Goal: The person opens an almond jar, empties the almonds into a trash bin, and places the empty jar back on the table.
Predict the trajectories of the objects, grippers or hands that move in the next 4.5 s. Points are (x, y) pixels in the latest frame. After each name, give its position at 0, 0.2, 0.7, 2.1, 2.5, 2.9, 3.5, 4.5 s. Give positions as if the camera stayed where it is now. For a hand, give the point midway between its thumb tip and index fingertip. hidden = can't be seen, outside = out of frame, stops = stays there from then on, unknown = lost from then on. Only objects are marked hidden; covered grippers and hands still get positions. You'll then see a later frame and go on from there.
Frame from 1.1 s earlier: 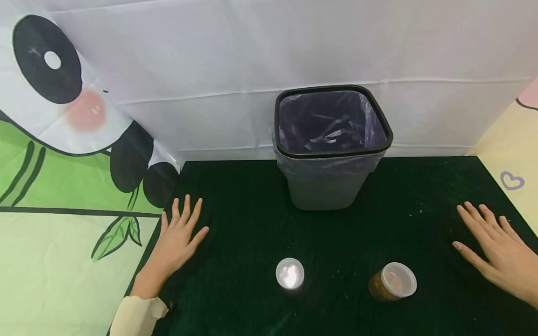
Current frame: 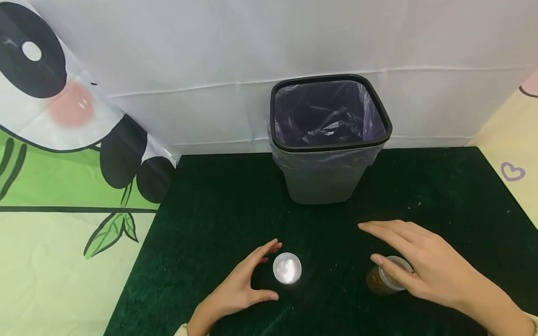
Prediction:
small clear almond jar: (287, 273) (287, 273) (287, 273) (294, 270) (297, 269) (300, 278) (304, 302) (309, 261)
small silver screw lid: (287, 268) (287, 268) (287, 268) (313, 266) (318, 263) (322, 274) (329, 307) (332, 254)
left hand: (269, 265) (272, 265) (282, 268) (299, 268) (303, 266) (307, 278) (316, 307) (318, 259)
right hand: (359, 243) (345, 246) (320, 258) (300, 265) (303, 264) (305, 277) (307, 307) (314, 244)

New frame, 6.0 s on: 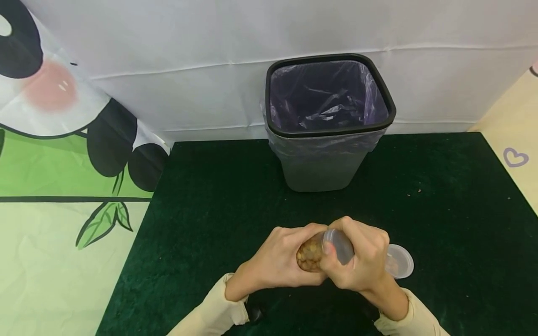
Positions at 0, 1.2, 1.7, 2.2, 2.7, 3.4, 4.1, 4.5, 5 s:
small clear almond jar: (314, 253) (308, 263) (299, 239) (300, 233) (300, 227) stops
small silver screw lid: (338, 246) (331, 263) (320, 236) (321, 229) stops
left hand: (322, 252) (316, 270) (304, 243) (306, 232) (303, 228) stops
right hand: (320, 238) (311, 253) (298, 234) (305, 230) (306, 227) (307, 226) (306, 227) (308, 230) (307, 225)

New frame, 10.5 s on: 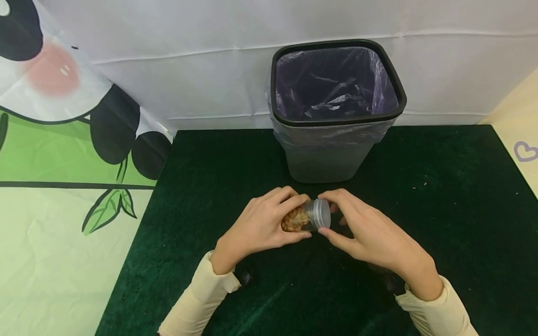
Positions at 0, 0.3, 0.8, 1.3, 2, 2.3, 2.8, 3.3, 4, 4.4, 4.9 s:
small clear almond jar: (300, 217) (300, 217) (299, 217) (300, 216) (297, 212) (294, 210) (286, 207) (285, 205) (286, 201) (286, 198) (287, 188)
small silver screw lid: (322, 214) (323, 214) (321, 213) (323, 213) (327, 209) (326, 210) (317, 221) (302, 239) (302, 249) stops
left hand: (302, 218) (302, 217) (302, 217) (302, 217) (298, 215) (295, 212) (286, 209) (284, 205) (285, 202) (285, 199) (286, 189)
right hand: (312, 217) (314, 219) (314, 219) (315, 217) (315, 210) (313, 210) (304, 223) (290, 240) (291, 249) stops

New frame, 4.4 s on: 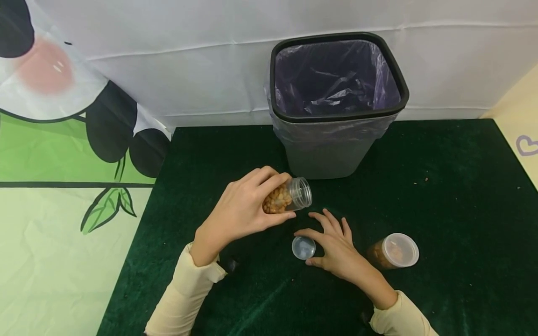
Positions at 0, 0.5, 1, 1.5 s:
small clear almond jar: (286, 196) (287, 186) (288, 170) (291, 148)
left hand: (285, 197) (286, 187) (287, 173) (291, 152)
right hand: (293, 248) (294, 245) (305, 232) (345, 206)

